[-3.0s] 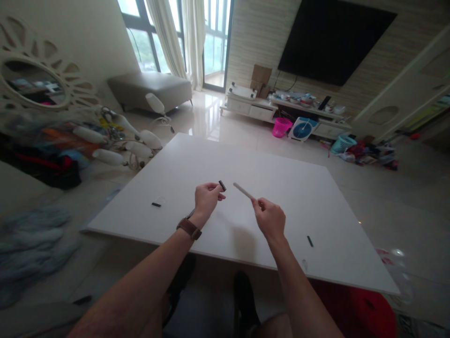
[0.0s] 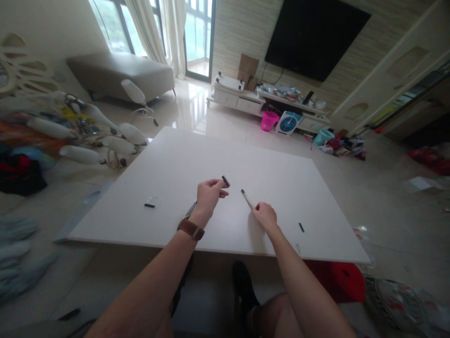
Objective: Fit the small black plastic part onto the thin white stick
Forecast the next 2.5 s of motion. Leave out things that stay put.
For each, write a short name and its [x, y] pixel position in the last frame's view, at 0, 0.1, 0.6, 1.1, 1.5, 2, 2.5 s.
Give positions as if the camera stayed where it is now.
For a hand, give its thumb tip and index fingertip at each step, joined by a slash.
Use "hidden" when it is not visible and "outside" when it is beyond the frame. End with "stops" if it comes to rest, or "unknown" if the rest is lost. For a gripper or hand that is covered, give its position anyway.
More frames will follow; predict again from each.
small black razor head: [226, 181] [230, 185] [233, 194] [235, 200] [250, 211] [256, 211] [264, 209]
thin white razor handle: [248, 201] [248, 200] [230, 215] [227, 227] stops
left hand: [226, 183]/[228, 185] [229, 187]/[231, 189] [230, 196]/[233, 199] [235, 201]/[235, 205] [249, 216]/[249, 219] [253, 213]/[252, 216] [244, 210]/[244, 210]
right hand: [255, 209]/[256, 211] [253, 211]/[254, 212] [229, 221]/[231, 221] [242, 199]/[240, 199] [250, 215]/[246, 210] [254, 214]/[254, 211] [264, 209]/[264, 206]

